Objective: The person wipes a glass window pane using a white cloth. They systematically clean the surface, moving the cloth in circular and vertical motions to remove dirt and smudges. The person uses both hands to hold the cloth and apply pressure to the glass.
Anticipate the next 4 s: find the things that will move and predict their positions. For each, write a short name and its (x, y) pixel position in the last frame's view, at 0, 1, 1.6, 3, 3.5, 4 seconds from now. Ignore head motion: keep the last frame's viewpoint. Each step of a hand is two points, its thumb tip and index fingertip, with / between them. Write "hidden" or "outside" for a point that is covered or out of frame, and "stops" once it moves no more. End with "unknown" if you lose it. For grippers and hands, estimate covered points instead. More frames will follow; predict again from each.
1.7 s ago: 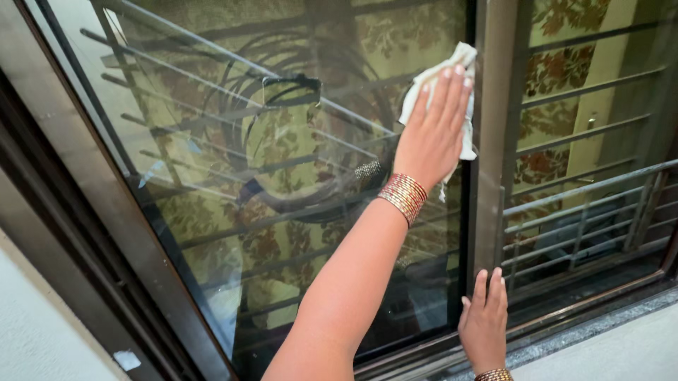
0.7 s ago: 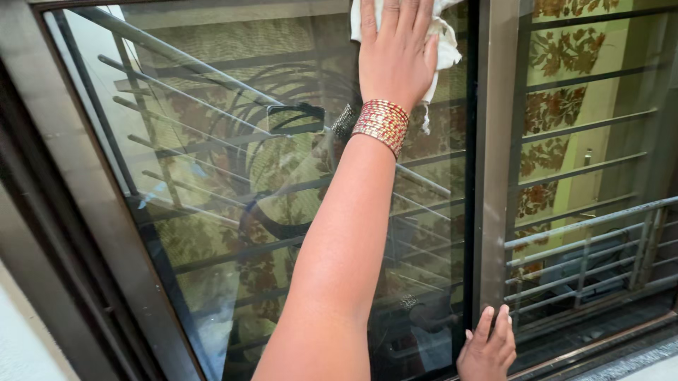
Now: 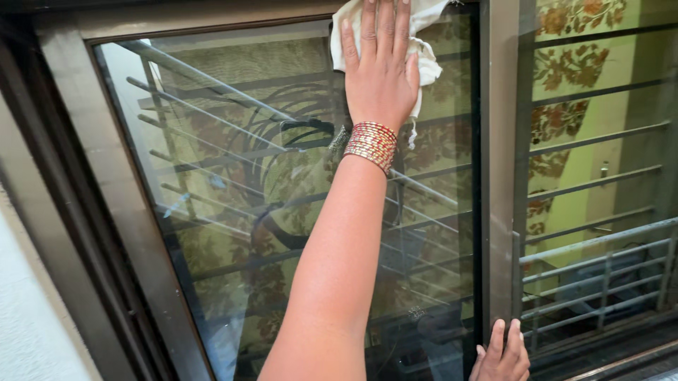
white cloth: (388, 44) (373, 55) (189, 74) (3, 152) outside (7, 135)
left hand: (414, 51)/outside (401, 66)/(387, 6) (231, 82)/(189, 18) (51, 150)/outside (34, 114)/outside (37, 115)/outside
right hand: (477, 345)/(500, 321) (468, 346)/(490, 323) (463, 348)/(456, 344) (458, 342)/(479, 320) stops

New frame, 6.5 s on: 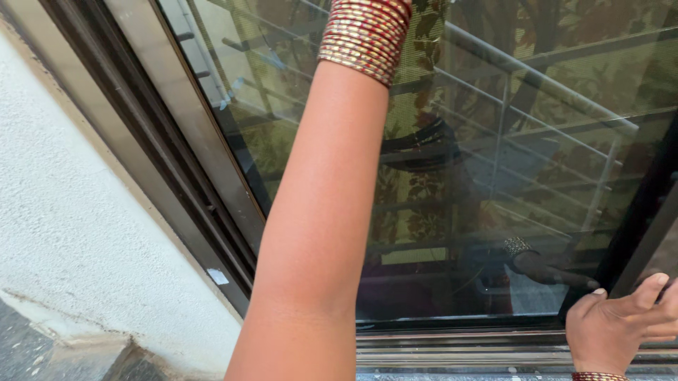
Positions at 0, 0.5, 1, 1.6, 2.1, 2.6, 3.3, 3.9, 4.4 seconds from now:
right hand: (600, 293)/(665, 282) (602, 295)/(660, 281) (589, 294)/(639, 273) (601, 294)/(657, 276) (603, 293)/(660, 275) (603, 294)/(659, 274) (605, 301)/(662, 281) (600, 302)/(654, 283) (600, 299)/(656, 280)

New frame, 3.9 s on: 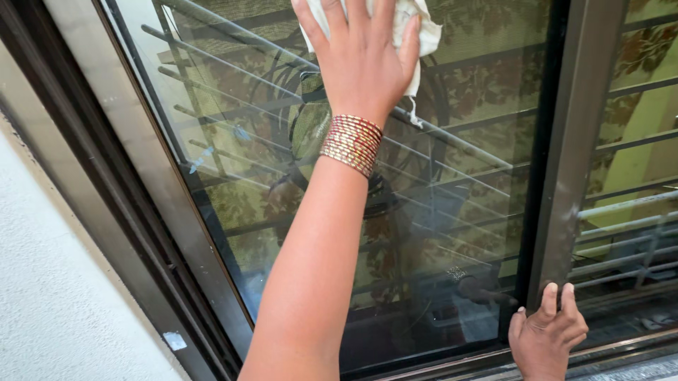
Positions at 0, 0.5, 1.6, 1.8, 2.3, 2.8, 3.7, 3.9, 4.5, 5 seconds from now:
white cloth: (373, 28) (444, 72) hidden hidden hidden hidden (141, 132) (167, 181) (178, 174) (249, 112)
left hand: (411, 12)/outside (471, 93)/(462, 32) unknown
right hand: (523, 311)/(553, 286) (522, 308)/(553, 283) (519, 302)/(548, 280) (519, 304)/(546, 278) (520, 304)/(545, 280) (517, 305)/(541, 277) (523, 306)/(552, 284) (521, 304)/(549, 283) (517, 303)/(546, 283) (517, 307)/(541, 279)

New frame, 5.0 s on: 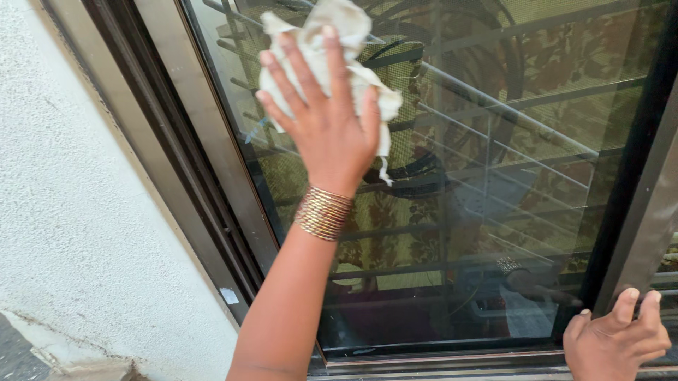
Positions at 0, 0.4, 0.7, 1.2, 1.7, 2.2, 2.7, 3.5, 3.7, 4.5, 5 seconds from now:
white cloth: (331, 76) (440, 116) (447, 182) (415, 180) (366, 138) (337, 117) (477, 81) (657, 79) (529, 130) (555, 83) (621, 90)
left hand: (366, 86)/(328, 37) (468, 140)/(465, 88) (462, 206)/(473, 164) (413, 223)/(396, 193) (346, 265)/(339, 246) (340, 268)/(340, 252) (346, 273)/(346, 258) (356, 274)/(356, 258) (359, 274)/(360, 259) (353, 286)/(351, 270) (356, 287)/(351, 269)
right hand: (591, 318)/(631, 291) (595, 319)/(642, 295) (536, 314)/(570, 291) (408, 216)/(426, 169) (345, 161)/(350, 114) (314, 139)/(309, 83) (447, 72)/(490, 13) (629, 84)/outside (503, 136)/(549, 88) (524, 76)/(578, 18) (594, 101)/(654, 45)

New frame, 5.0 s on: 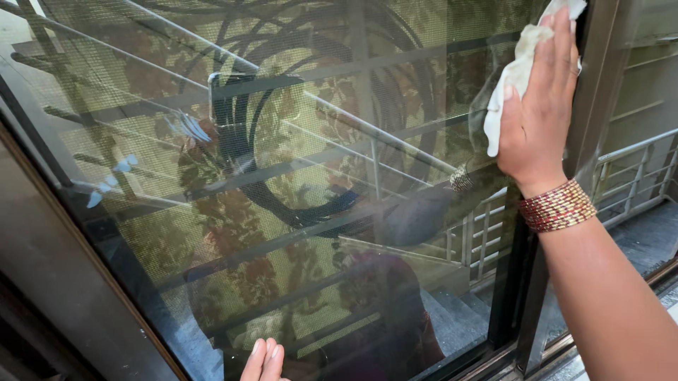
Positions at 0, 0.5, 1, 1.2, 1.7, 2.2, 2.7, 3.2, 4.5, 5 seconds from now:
white cloth: (530, 74) (527, 88) (521, 151) (528, 145) (537, 90) (522, 176) (505, 251) (498, 294) (414, 359) (481, 291)
left hand: (282, 371)/(266, 348) (278, 364)/(270, 345) (284, 364)/(272, 343) (294, 362)/(285, 338) (290, 369)/(284, 346) (281, 373)/(276, 349) (279, 370)/(276, 347) (278, 369)/(275, 344) (277, 370)/(270, 346) (284, 362)/(278, 341)
right hand: (509, 88)/(550, 28) (510, 111)/(549, 58) (507, 166)/(540, 116) (513, 158)/(548, 109) (519, 113)/(557, 58) (504, 192)/(537, 140) (491, 263)/(518, 221) (485, 307)/(509, 271) outside/(390, 341) (465, 296)/(493, 266)

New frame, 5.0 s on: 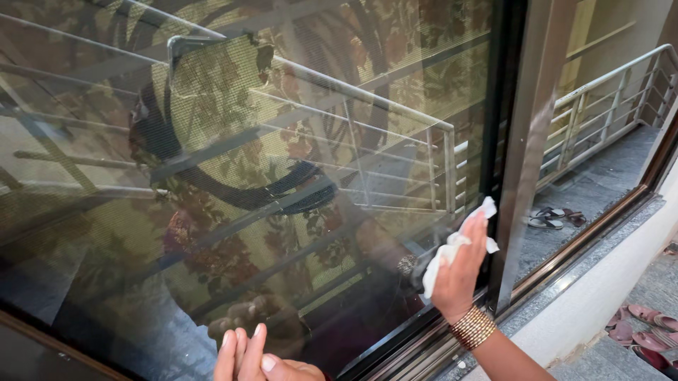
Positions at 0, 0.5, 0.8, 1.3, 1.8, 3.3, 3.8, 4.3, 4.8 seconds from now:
white cloth: (458, 250) (459, 275) (459, 290) (449, 310) (422, 330) (409, 304) (455, 262) (411, 296) (385, 320)
left hand: (259, 356)/(251, 334) (256, 360)/(248, 336) (261, 358)/(252, 336) (265, 357)/(255, 335) (262, 356)/(251, 335) (257, 362)/(247, 339) (258, 365)/(248, 341) (261, 367)/(250, 341) (263, 378)/(255, 346)
right hand: (442, 257)/(468, 223) (456, 272)/(482, 246) (457, 285)/(479, 269) (455, 295)/(474, 286) (424, 317)/(445, 306) (384, 325)/(384, 289) (437, 264)/(461, 227) (386, 311)/(402, 271) (359, 342)/(358, 304)

